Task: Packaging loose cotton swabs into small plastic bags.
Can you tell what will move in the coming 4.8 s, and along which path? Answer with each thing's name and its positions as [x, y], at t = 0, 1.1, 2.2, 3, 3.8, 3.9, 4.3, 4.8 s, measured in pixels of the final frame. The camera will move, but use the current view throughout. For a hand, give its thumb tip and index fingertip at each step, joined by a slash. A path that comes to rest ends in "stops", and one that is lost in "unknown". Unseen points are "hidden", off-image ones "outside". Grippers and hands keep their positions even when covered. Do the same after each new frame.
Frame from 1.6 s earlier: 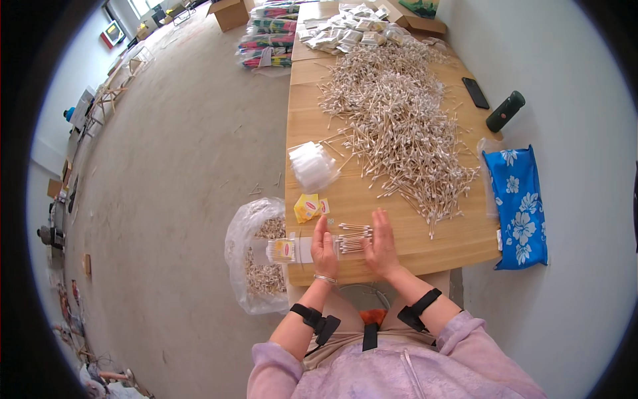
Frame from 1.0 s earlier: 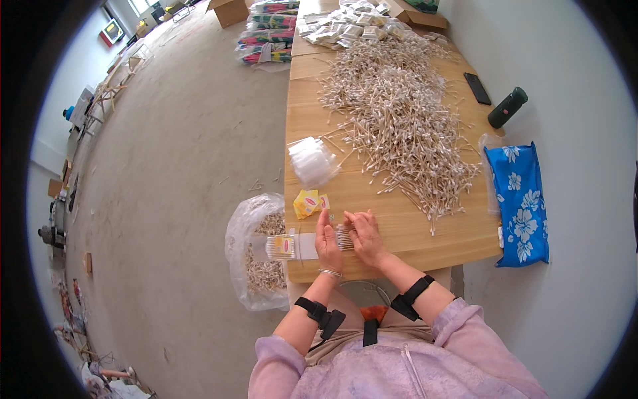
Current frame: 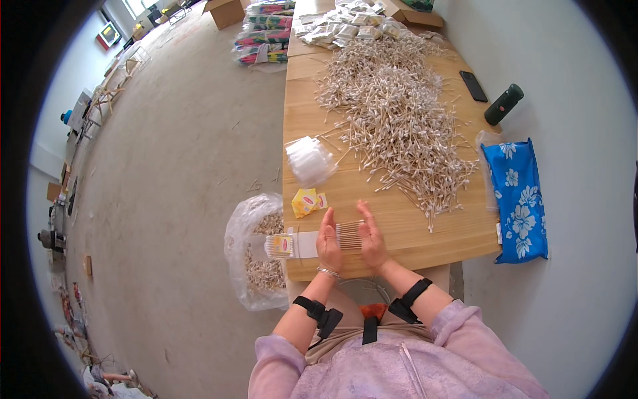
left hand: [325, 224]/[327, 210] [355, 271]/[349, 247] [358, 265]/[346, 237] [359, 261]/[346, 233] [360, 256]/[343, 228] stops
right hand: [363, 223]/[362, 204] [345, 260]/[354, 218] [347, 259]/[355, 219] [351, 256]/[355, 218] stops

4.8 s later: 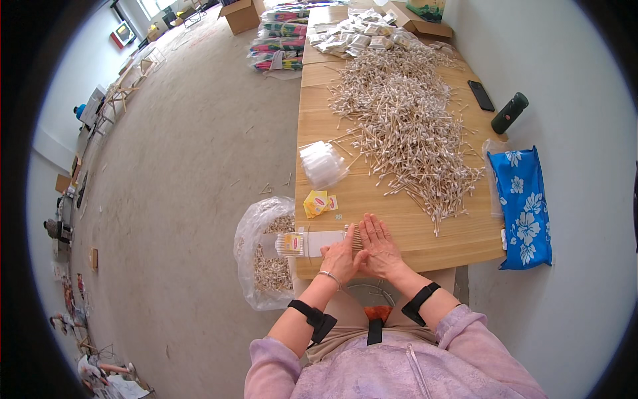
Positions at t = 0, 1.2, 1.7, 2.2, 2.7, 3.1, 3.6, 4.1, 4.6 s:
bunch of cotton swabs: [357, 237] [351, 243] [333, 245] [323, 244] [322, 244] [316, 245] [314, 245] stops
left hand: [365, 254]/[350, 226] [342, 230]/[340, 219] [323, 230]/[324, 219] [303, 232]/[311, 220] [314, 233]/[315, 220] [296, 234]/[288, 220] [285, 233]/[287, 238] [287, 232]/[291, 243] [287, 232]/[290, 243]
right hand: [359, 255]/[364, 221] [347, 263]/[361, 225] [330, 261]/[342, 231] [320, 260]/[334, 228] [321, 259]/[331, 230] [318, 264]/[330, 230] [313, 264]/[324, 230] [309, 266]/[319, 230] [306, 258]/[319, 226]

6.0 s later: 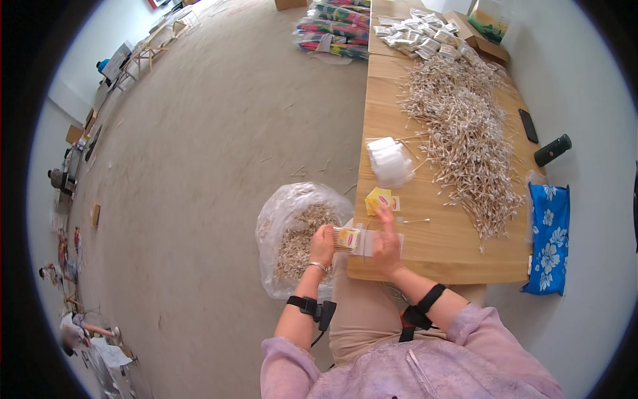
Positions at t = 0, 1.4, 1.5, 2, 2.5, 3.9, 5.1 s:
left hand: [330, 224]/[334, 229] [413, 252]/[415, 249] [414, 252]/[415, 250] [416, 252]/[418, 250] [419, 253]/[419, 250] [418, 254]/[418, 250] [415, 253]/[417, 230]
right hand: [379, 233]/[381, 210] [458, 213]/[465, 197] [457, 210]/[464, 194] [455, 217]/[463, 198] [430, 227]/[432, 211] [415, 206]/[422, 194] [430, 239]/[430, 232]

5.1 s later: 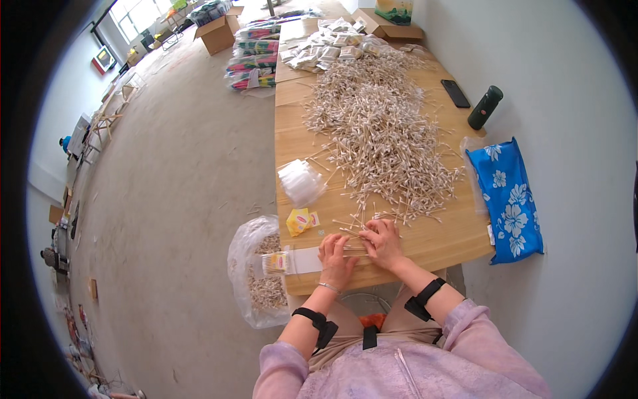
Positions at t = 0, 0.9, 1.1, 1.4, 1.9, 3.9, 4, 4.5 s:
left hand: [355, 259]/[348, 237] [348, 247]/[339, 224] [341, 233]/[341, 224] [344, 233]/[344, 230] [352, 247]/[351, 243] [272, 261]/[270, 264] [262, 266]/[261, 269] [255, 277]/[244, 267]
right hand: [366, 242]/[363, 235] [371, 239]/[372, 233] [372, 239]/[371, 237] [367, 245]/[362, 243] [357, 225]/[372, 219] [363, 232]/[359, 228] [363, 232]/[358, 229] [386, 243]/[383, 230]

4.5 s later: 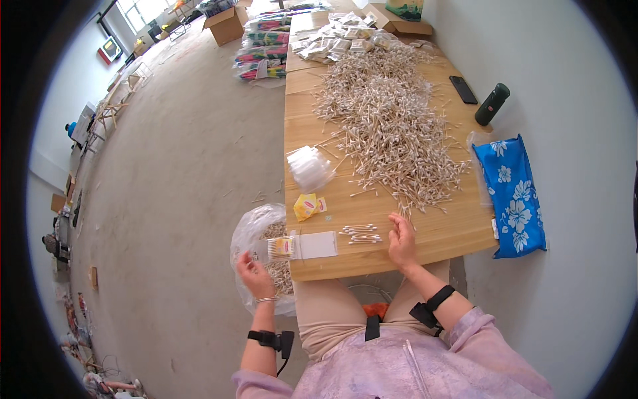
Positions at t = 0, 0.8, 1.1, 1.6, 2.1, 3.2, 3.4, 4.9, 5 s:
left hand: [258, 263]/[248, 252] [361, 246]/[359, 228] [357, 248]/[352, 228] [346, 218]/[344, 209] [356, 238]/[355, 226] [331, 233]/[327, 220] [335, 235]/[331, 222] [325, 228]/[326, 216] [323, 227]/[325, 214]
right hand: [391, 232]/[389, 219] [394, 225]/[398, 219] [381, 224]/[383, 219] [392, 216]/[394, 212] [385, 216]/[385, 213] [377, 236]/[387, 210] [375, 235]/[385, 209] [367, 227]/[370, 208] [364, 227]/[365, 210]

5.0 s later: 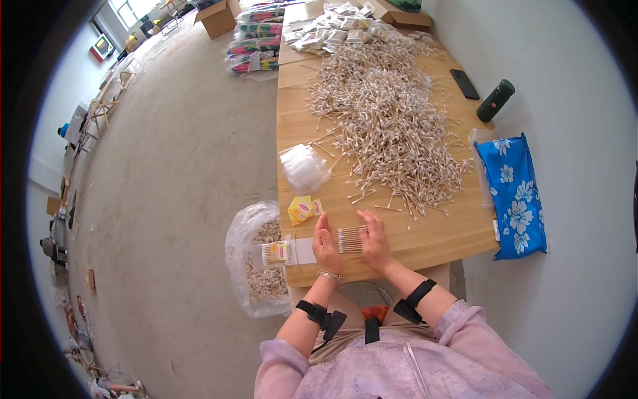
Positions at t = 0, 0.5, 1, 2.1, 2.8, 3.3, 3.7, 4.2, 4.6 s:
left hand: [320, 230]/[322, 216] [329, 231]/[333, 217] [331, 233]/[332, 219] [360, 273]/[351, 247] [363, 270]/[351, 244] [363, 267]/[350, 239] [364, 264]/[350, 236] [362, 258]/[346, 233] [360, 256]/[346, 230]
right hand: [363, 230]/[363, 212] [361, 227]/[359, 210] [350, 264]/[359, 227] unknown

